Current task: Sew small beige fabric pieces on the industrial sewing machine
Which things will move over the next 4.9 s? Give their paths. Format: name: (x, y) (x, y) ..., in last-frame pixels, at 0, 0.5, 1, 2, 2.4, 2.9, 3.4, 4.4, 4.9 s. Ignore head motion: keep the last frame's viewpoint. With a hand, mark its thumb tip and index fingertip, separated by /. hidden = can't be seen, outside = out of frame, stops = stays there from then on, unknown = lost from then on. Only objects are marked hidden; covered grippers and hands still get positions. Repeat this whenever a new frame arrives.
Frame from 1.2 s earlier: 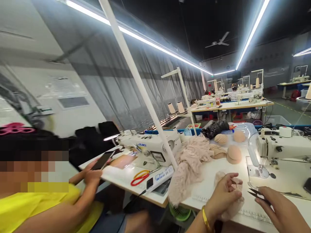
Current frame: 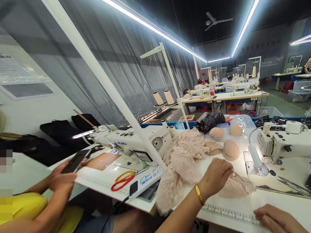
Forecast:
beige lace bra cup piece: (234, 185) (246, 208) (240, 199) (243, 190) (246, 191) (245, 190) (235, 169) (238, 170) (241, 168)
left hand: (232, 173)/(233, 175) (239, 206)/(244, 193) (241, 183)/(238, 192) (233, 175)/(227, 175) (248, 201)/(246, 181) (228, 188)/(232, 188) (248, 185)/(250, 186) (256, 181)/(252, 182) (255, 176)/(252, 174)

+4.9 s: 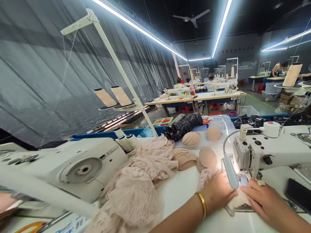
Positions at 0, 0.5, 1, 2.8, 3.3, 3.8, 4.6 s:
beige lace bra cup piece: (221, 185) (226, 188) (226, 189) outside outside (250, 229) (249, 207)
left hand: (236, 194)/(233, 192) (237, 187)/(234, 188) (234, 185)/(232, 190) outside/(227, 220) (233, 223)/(237, 218) outside (248, 232)/(244, 212)

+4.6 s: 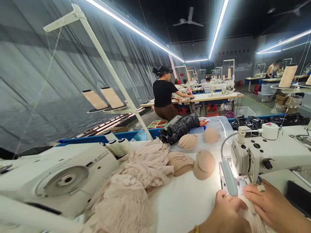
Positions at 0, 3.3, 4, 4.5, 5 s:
beige lace bra cup piece: (249, 212) (245, 206) (241, 202) (239, 199) (241, 201)
left hand: outside/(244, 219) (232, 204)/(231, 200) (236, 207)/(233, 196) outside/(232, 211) (229, 214)/(230, 210)
right hand: (254, 199)/(243, 198) (258, 191)/(249, 181) (248, 215)/(239, 199) (259, 197)/(251, 194) (253, 199)/(244, 195)

